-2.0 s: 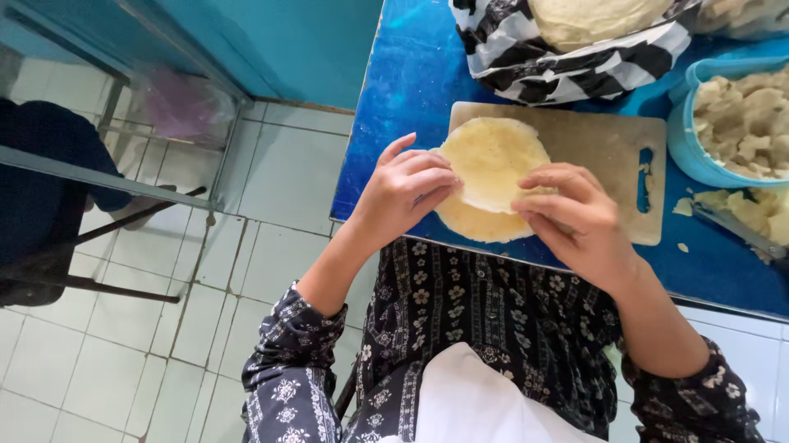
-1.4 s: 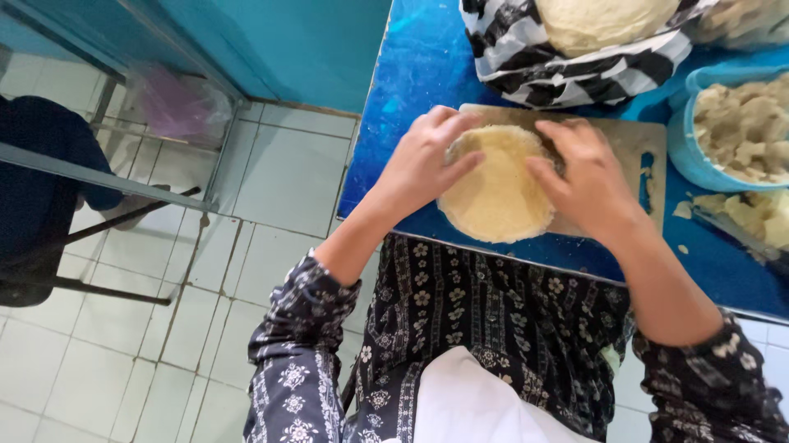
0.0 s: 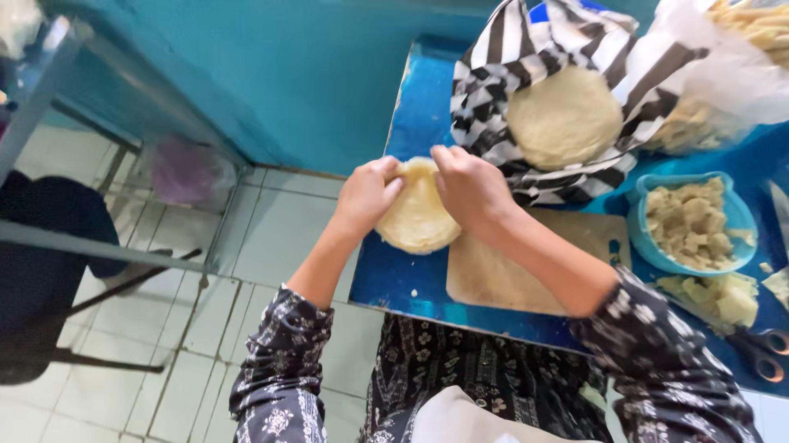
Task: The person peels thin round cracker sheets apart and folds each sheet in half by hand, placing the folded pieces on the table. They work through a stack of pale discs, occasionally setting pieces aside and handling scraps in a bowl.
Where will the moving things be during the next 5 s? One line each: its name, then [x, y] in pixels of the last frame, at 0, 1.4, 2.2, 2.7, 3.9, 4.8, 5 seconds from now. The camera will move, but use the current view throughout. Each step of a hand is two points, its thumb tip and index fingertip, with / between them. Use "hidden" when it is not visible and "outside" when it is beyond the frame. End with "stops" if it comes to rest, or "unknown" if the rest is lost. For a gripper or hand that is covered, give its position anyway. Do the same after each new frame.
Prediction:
thick stack of round yellow sheets: [418, 209] [442, 193] stops
thin bunch of pale round sheets: [563, 117] [713, 64] [571, 266] [613, 267] [686, 74] stops
thin pale round sheet: hidden hidden hidden [563, 249] [620, 225] [551, 225] [523, 240]
thin pale round sheet: hidden hidden hidden hidden hidden [692, 232] outside
left hand: [404, 179]/[398, 170] [568, 209]/[562, 180] [587, 280]/[582, 250] [535, 247]/[534, 242] [615, 249]/[608, 228] [482, 221]/[489, 212] [495, 226]/[500, 217]
right hand: [434, 174]/[434, 156] outside [603, 278]/[613, 256] [684, 257]/[688, 264] [648, 251]/[657, 246] [759, 233]/[747, 227] outside

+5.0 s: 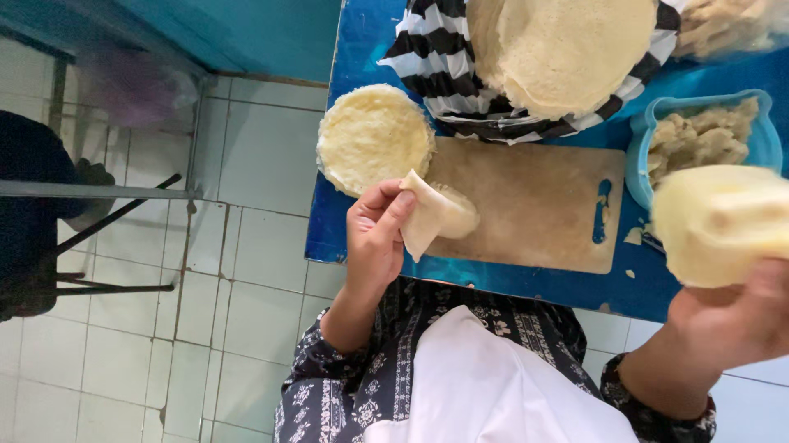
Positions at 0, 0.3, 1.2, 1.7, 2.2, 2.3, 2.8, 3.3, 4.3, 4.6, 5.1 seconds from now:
thin bunch of pale round sheets: [576, 47] [576, 47] [576, 47] [576, 47] [576, 47] [576, 47] [576, 47] [576, 47] [564, 35] [520, 110] [471, 173]
thin pale round sheet: [434, 213] [472, 209] [510, 205] [521, 211] [514, 237] [477, 235] [514, 212] [560, 214] [516, 249] stops
thin pale round sheet: [721, 224] [558, 210] [583, 194] [583, 194] [583, 194] [583, 194] hidden hidden hidden hidden hidden
thin pale round sheet: hidden hidden hidden hidden hidden [551, 240] [566, 225] [570, 251] hidden hidden hidden
left hand: [404, 198]/[411, 187] [477, 221]/[476, 210] [520, 245]/[516, 236] [473, 204]/[480, 188] [462, 206]/[475, 197] [422, 198]/[438, 190] [525, 229]/[526, 200] [527, 228]/[525, 207] [510, 115]/[503, 63] [485, 146]/[503, 97] [428, 160]/[461, 140]
right hand: [753, 253]/[772, 228] [537, 245]/[551, 219] [546, 221]/[540, 220] [583, 201]/[568, 198] [560, 215]/[559, 196] [599, 219]/[603, 199] [595, 219]/[599, 203] [567, 137]/[563, 124] [595, 41]/[599, 36] [506, 159]/[504, 150] [534, 155]/[538, 134]

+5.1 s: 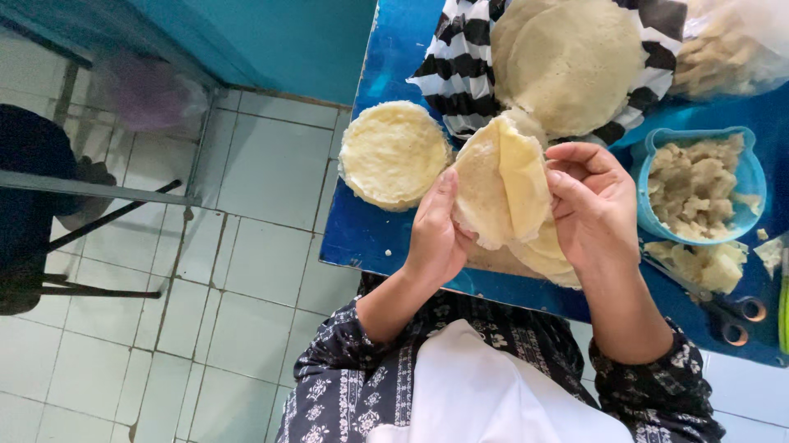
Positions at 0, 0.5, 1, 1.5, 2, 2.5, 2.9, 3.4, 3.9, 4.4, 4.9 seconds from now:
thin bunch of pale round sheets: [502, 182] [476, 195] stops
thin pale round sheet: hidden [476, 183] [498, 199] [660, 164] [572, 202] [562, 261] [562, 261] hidden hidden hidden hidden
thin pale round sheet: hidden hidden hidden [496, 190] [480, 197] [532, 184] [713, 235] [713, 220] [528, 207] [503, 207] [503, 210]
left hand: [448, 175]/[479, 159] [485, 208]/[469, 203] [443, 195]/[447, 206] [439, 196]/[443, 206] [483, 192]/[485, 198] [475, 210]/[449, 167] [527, 238]/[546, 227] [532, 161]/[533, 161] [533, 259]/[535, 238] [486, 219]/[496, 220] [491, 241]/[497, 221]
right hand: [550, 175]/[554, 157] [499, 202]/[496, 192] [556, 179]/[554, 174] [759, 178]/[744, 160] [524, 237]/[534, 209] [571, 172]/[563, 162] [767, 237]/[751, 216] [685, 249]/[706, 237] [559, 198]/[546, 187] [518, 241]/[523, 228] [524, 241]/[522, 238]

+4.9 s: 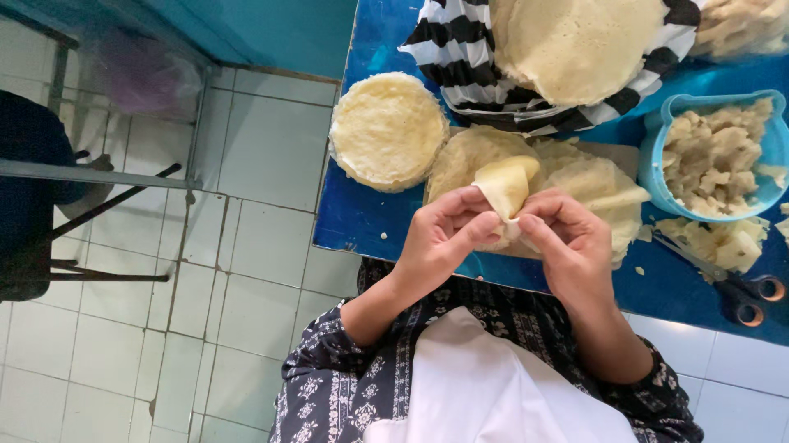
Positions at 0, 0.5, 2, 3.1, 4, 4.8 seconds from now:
thin pale round sheet: [505, 188] [508, 188] [545, 257] [534, 207] [501, 220] [517, 212]
left hand: [492, 222]/[499, 200] [502, 243]/[495, 230] [551, 253]/[592, 208] [554, 266]/[541, 254] [509, 234]/[494, 209] [475, 211]/[478, 196]
right hand: [528, 222]/[526, 218] [511, 247]/[528, 219] [549, 258]/[564, 229] [591, 225]/[585, 216] [533, 228]/[531, 213] [552, 215]/[555, 207]

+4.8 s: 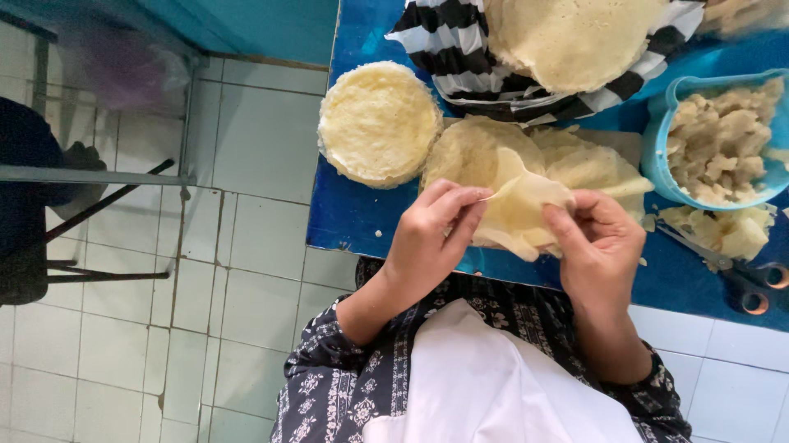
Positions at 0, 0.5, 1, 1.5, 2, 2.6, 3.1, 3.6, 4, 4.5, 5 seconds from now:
thin bunch of pale round sheets: [478, 166] [478, 166] [478, 166] [478, 166] [478, 166] [481, 168] [472, 186] [476, 196] [395, 190] [443, 203] [491, 223]
thin pale round sheet: [520, 207] [430, 194] [568, 171] [535, 172] [572, 200] hidden hidden hidden hidden hidden hidden
thin pale round sheet: hidden [728, 269] [773, 215] [603, 184] [619, 236] [601, 209] stops
thin pale round sheet: hidden hidden hidden hidden hidden hidden hidden hidden [589, 189] [501, 169] [501, 169]
left hand: [477, 209]/[480, 193] [404, 162]/[415, 149] [557, 242]/[574, 210] [497, 229]/[511, 204] [399, 208]/[398, 191] [392, 207]/[391, 196] [478, 220]/[467, 173] [423, 192]/[432, 178] [347, 182]/[365, 155] [429, 224]/[444, 202] [471, 226]/[481, 196]
right hand: [556, 210]/[559, 201] [779, 268]/[782, 242] [713, 251]/[739, 234] [537, 223]/[524, 195] [632, 209]/[650, 172] [458, 228]/[457, 212] [497, 210]/[491, 196] [541, 188]/[534, 187] [698, 195]/[673, 172] [505, 219]/[484, 188] [497, 261]/[498, 228]

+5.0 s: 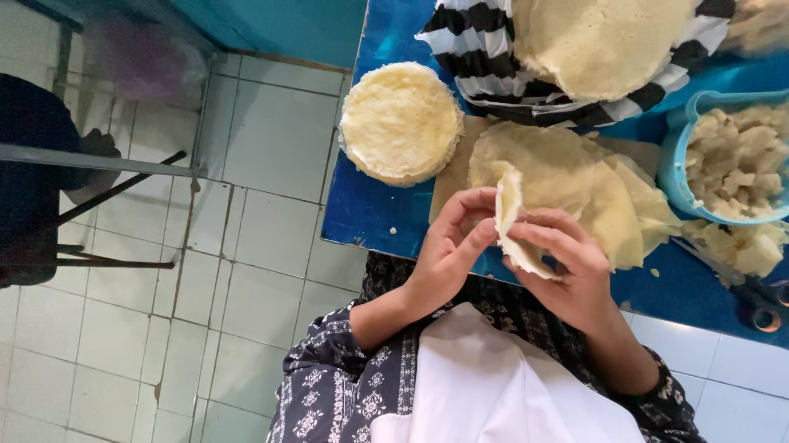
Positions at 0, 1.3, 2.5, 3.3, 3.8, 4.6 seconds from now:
thin bunch of pale round sheets: [512, 221] [497, 195] [463, 203] [525, 216] [535, 204] [510, 205]
thin pale round sheet: hidden [555, 204] [610, 216] [634, 197] stops
left hand: [490, 225]/[500, 196] [429, 197]/[444, 192] [442, 191]/[458, 172] [498, 213]/[505, 199] [519, 250]/[515, 217] [502, 237]/[496, 215]
right hand: [513, 261]/[516, 228] [616, 214]/[598, 216] [658, 205]/[674, 207] [555, 232]/[561, 219] [582, 211]/[566, 187] [526, 239]/[522, 232]

